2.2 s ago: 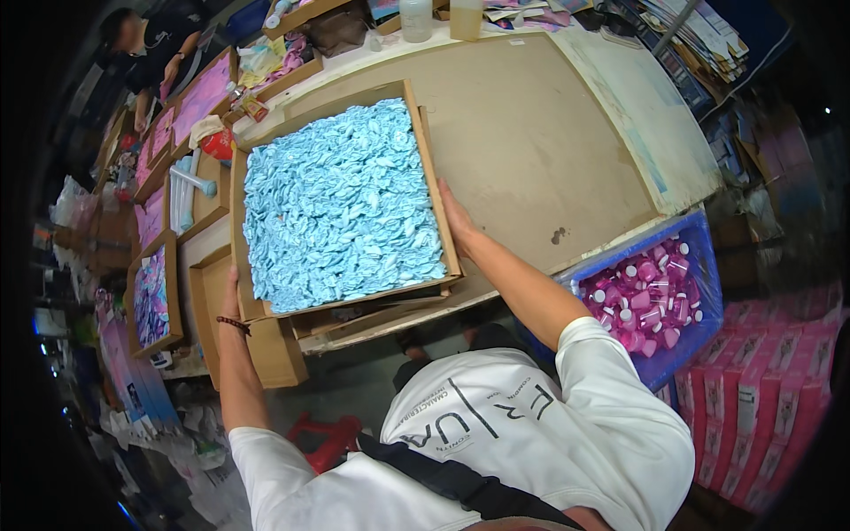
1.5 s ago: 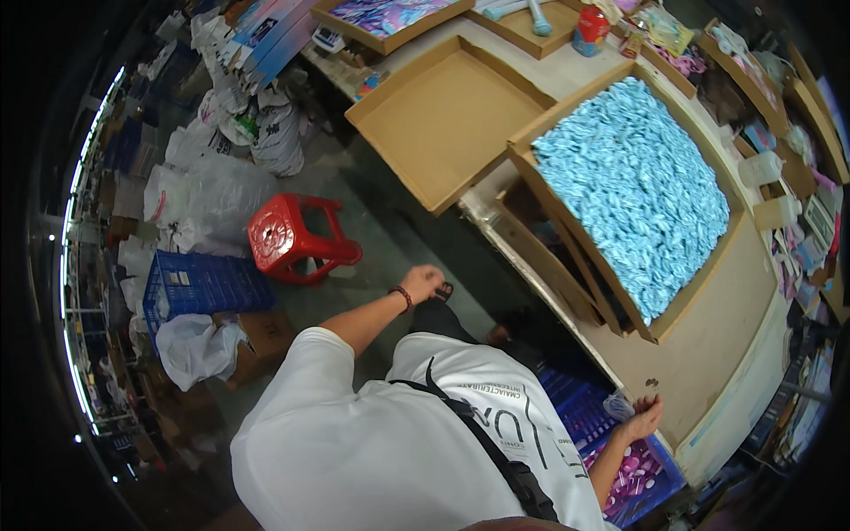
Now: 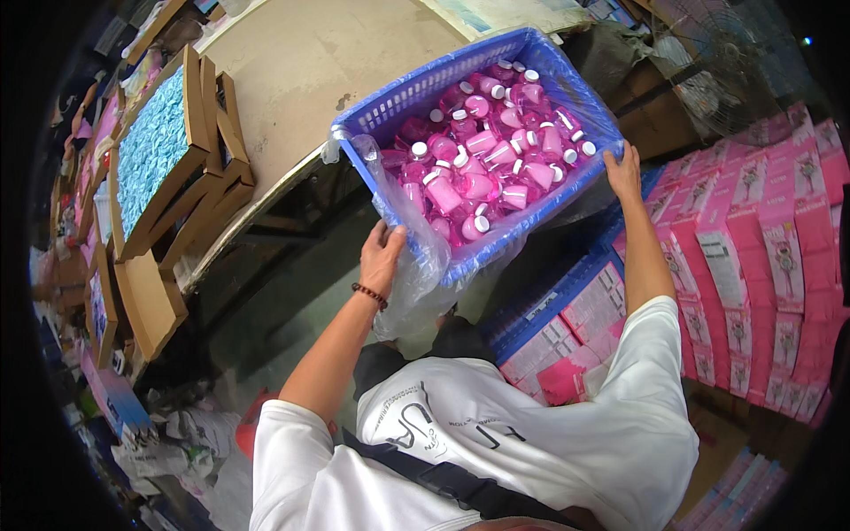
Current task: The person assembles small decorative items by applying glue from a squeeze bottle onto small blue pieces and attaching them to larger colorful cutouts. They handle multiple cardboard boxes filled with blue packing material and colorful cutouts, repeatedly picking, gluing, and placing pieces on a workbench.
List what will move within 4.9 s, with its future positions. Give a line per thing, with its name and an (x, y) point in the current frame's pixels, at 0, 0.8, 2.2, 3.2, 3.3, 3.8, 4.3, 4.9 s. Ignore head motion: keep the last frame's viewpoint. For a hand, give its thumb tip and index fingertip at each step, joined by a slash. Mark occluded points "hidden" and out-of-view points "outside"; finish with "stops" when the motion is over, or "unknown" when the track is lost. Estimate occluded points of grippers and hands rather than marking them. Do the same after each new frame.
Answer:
blue plastic crate of pink bottles: (481, 153) (481, 147) (474, 162) (469, 166) (469, 166) (464, 167) (392, 201) (266, 280)
left hand: (400, 228)/(394, 223) (402, 195)/(398, 196) (398, 239)/(395, 239) (517, 207)/(500, 253) (523, 208)/(508, 252) (566, 178)/(552, 194) (509, 222)/(489, 239) (373, 317)/(352, 337)
right hand: (607, 151)/(627, 139) (591, 112)/(596, 111) (562, 119)/(557, 120) (553, 148)/(543, 152) (555, 150)/(548, 155) (516, 80)/(494, 87) (451, 122)/(443, 126) (304, 206)/(311, 207)

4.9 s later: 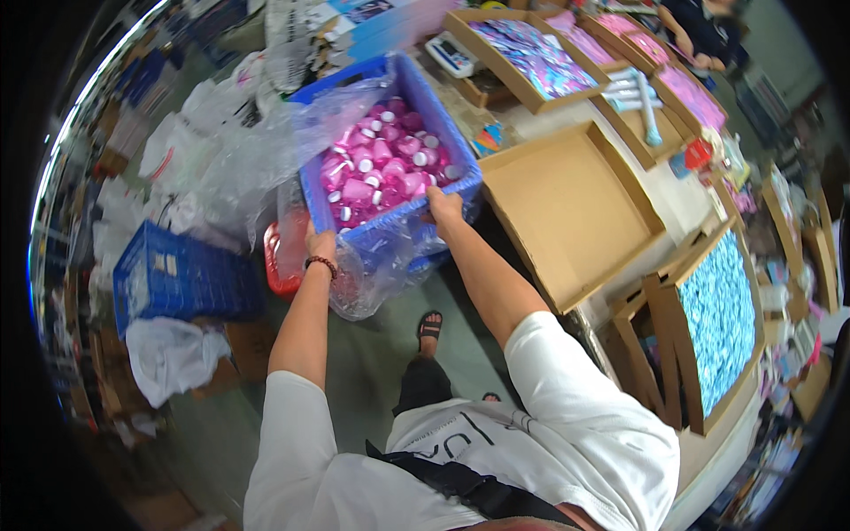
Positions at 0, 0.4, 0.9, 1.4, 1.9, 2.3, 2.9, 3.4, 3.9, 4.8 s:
cardboard tray full of light blue pieces: (715, 319) (715, 319) (715, 319) (700, 323) (703, 327) (710, 331) (699, 329) (692, 334) (696, 330) (696, 429)
blue plastic crate of pink bottles: (382, 157) (377, 166) (352, 74) stops
left hand: (331, 231)/(322, 212) (330, 227)/(312, 212) (550, 263)/(559, 233) (659, 227)/(648, 226) (660, 236)/(648, 241) (679, 250)/(673, 249) (678, 269)/(685, 259) (667, 283)/(670, 267) (665, 286)/(666, 273) (696, 384)/(707, 362)
right hand: (429, 188)/(431, 196) (443, 281)/(454, 269) (591, 421)/(589, 415) (717, 405)/(704, 394) (716, 395)/(701, 387) (717, 403)/(708, 390) (708, 415)/(704, 402) (705, 414)/(697, 406) (707, 404)/(700, 399) (676, 499)/(674, 497)

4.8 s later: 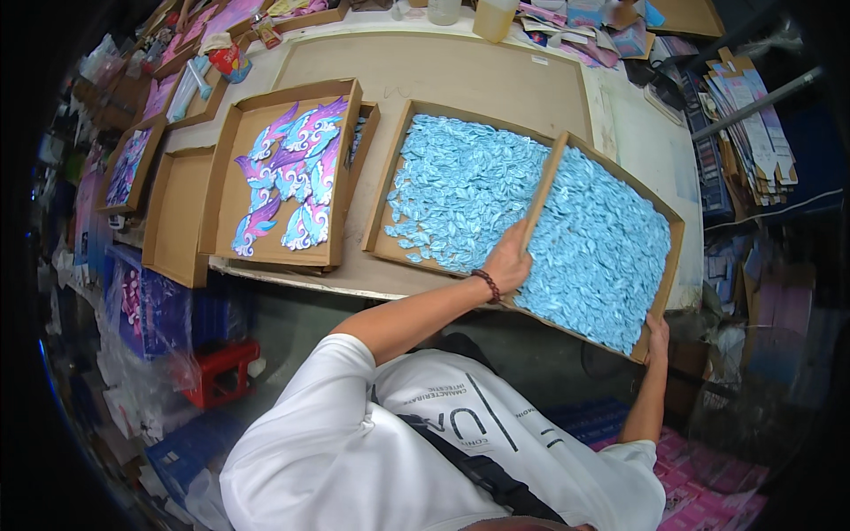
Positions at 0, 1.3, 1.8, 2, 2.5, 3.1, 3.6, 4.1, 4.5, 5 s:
cardboard tray full of light blue pieces: (595, 252) (612, 265) (539, 235) (462, 218) (435, 214) (436, 203) stops
cardboard tray with a few colorful cutouts: (283, 173) (283, 173) (283, 173) (283, 173) (283, 173) (283, 173) (274, 191) (282, 188) (195, 203) (188, 230)
left hand: (527, 253)/(521, 218) (546, 275)/(543, 240) (424, 258)/(421, 210) (350, 240)/(349, 208) (326, 236)/(330, 206) (269, 249)/(252, 219) (190, 235)/(188, 226) (199, 243)/(206, 235) (135, 275)/(138, 264) (143, 302)/(145, 293)
right hand: (648, 315)/(648, 308) (658, 326)/(658, 318) (613, 307)/(613, 293) (553, 286)/(555, 273) (531, 265)/(535, 255) (565, 249)/(581, 233) (286, 259)/(311, 225) (299, 245)/(317, 221) (257, 288)/(261, 261) (290, 293)/(288, 278)

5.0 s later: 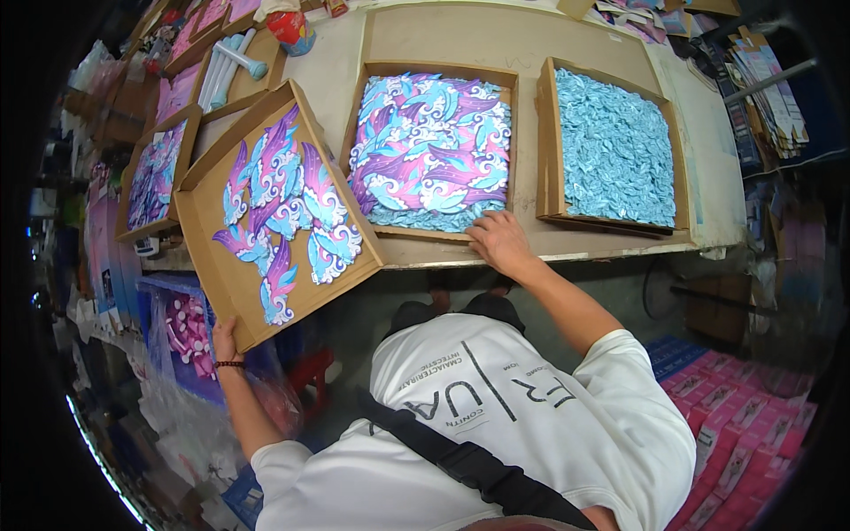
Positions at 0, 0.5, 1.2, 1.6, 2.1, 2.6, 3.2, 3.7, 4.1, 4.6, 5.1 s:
cardboard tray with a few colorful cutouts: (275, 215) (279, 228) (309, 231) (307, 235) (304, 239) (308, 230) (310, 218) (301, 214) stops
cardboard tray of colorful cutouts and blue pieces: (432, 150) (435, 138) stops
thin white stick: hidden hidden hidden hidden hidden hidden (438, 172) (297, 252) (224, 303) (240, 307) (189, 262)
left hand: (231, 316)/(229, 305) (238, 326)/(238, 316) (252, 322)/(250, 309) (253, 325)/(251, 312) (252, 327)/(250, 315) (259, 322)/(258, 309) (257, 292)/(241, 288) (348, 270)/(357, 271) (225, 310)/(231, 301) (245, 325)/(249, 321) (188, 273)/(194, 273)
right hand: (475, 246)/(470, 231) (493, 220)/(489, 207) (465, 180)/(446, 159) (446, 144)/(439, 125) (421, 133)/(414, 121) (484, 183)/(479, 176) (437, 171)/(434, 168) (396, 241)/(390, 231) (458, 206)/(456, 202) (473, 207)/(471, 201) (504, 219)/(502, 215)

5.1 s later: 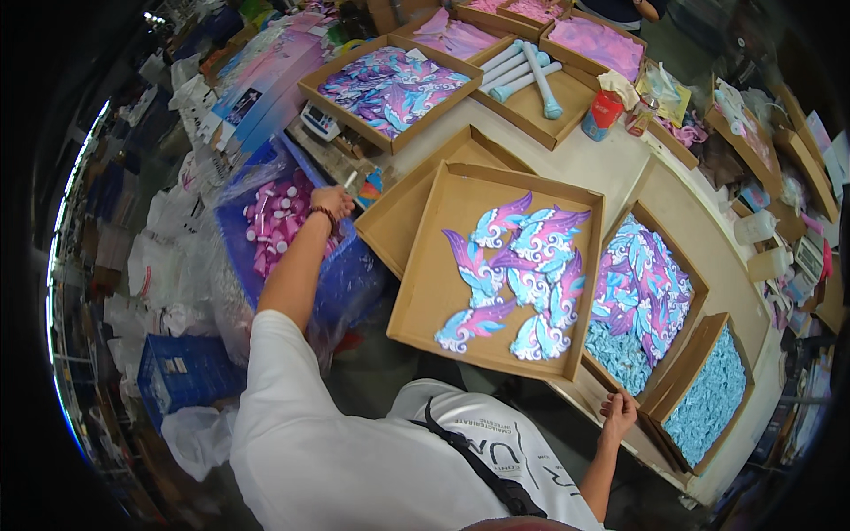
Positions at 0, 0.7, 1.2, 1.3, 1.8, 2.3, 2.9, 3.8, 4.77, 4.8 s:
left hand: (342, 187)/(345, 192) (376, 185)/(379, 184) (526, 292)/(529, 288) (580, 371)/(578, 368) (610, 379)/(599, 387) (612, 376)/(599, 383) (611, 375)/(599, 383) (569, 418)/(570, 400) (574, 417)/(568, 413) (573, 417)/(567, 413)
right hand: (619, 394)/(617, 389) (583, 368)/(584, 365) (617, 427)/(615, 421) (624, 440)/(623, 435) (680, 454)/(663, 451) (673, 445)/(662, 453) (682, 425)/(674, 434) (746, 278)/(743, 276) (716, 202)/(719, 203) (717, 201)/(719, 202)

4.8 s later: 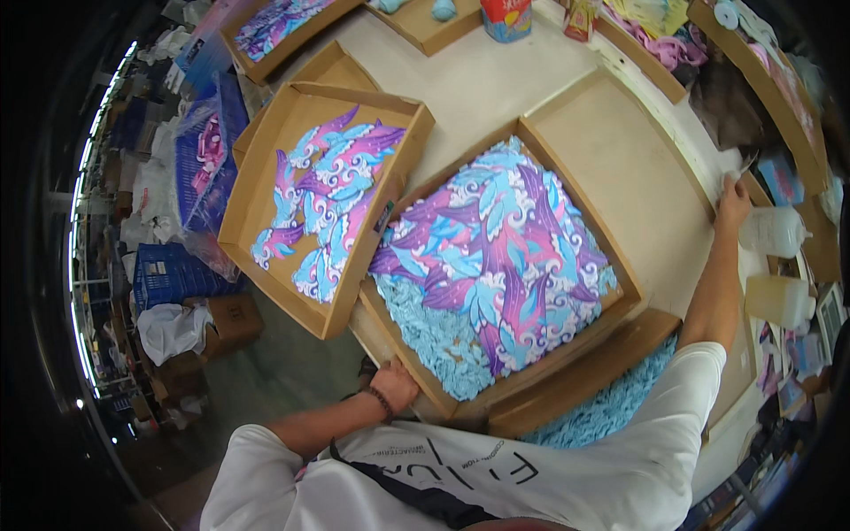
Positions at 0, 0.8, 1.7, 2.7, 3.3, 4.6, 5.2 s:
small glue squeeze bottle: (733, 181) (759, 420) (540, 516) (502, 526) (471, 517) (491, 497) (494, 467)
left hand: (406, 386)/(406, 379) (417, 376)/(420, 364) (308, 305)/(312, 293) (292, 188)/(296, 177) (329, 153)/(331, 135) (474, 360)/(489, 357) (334, 358)/(337, 354)
right hand: (726, 171)/(730, 174) (760, 407)/(772, 391) (558, 513)/(577, 505) (520, 519)/(541, 513) (478, 502)/(494, 500) (486, 485)/(501, 479) (504, 455)/(524, 445)

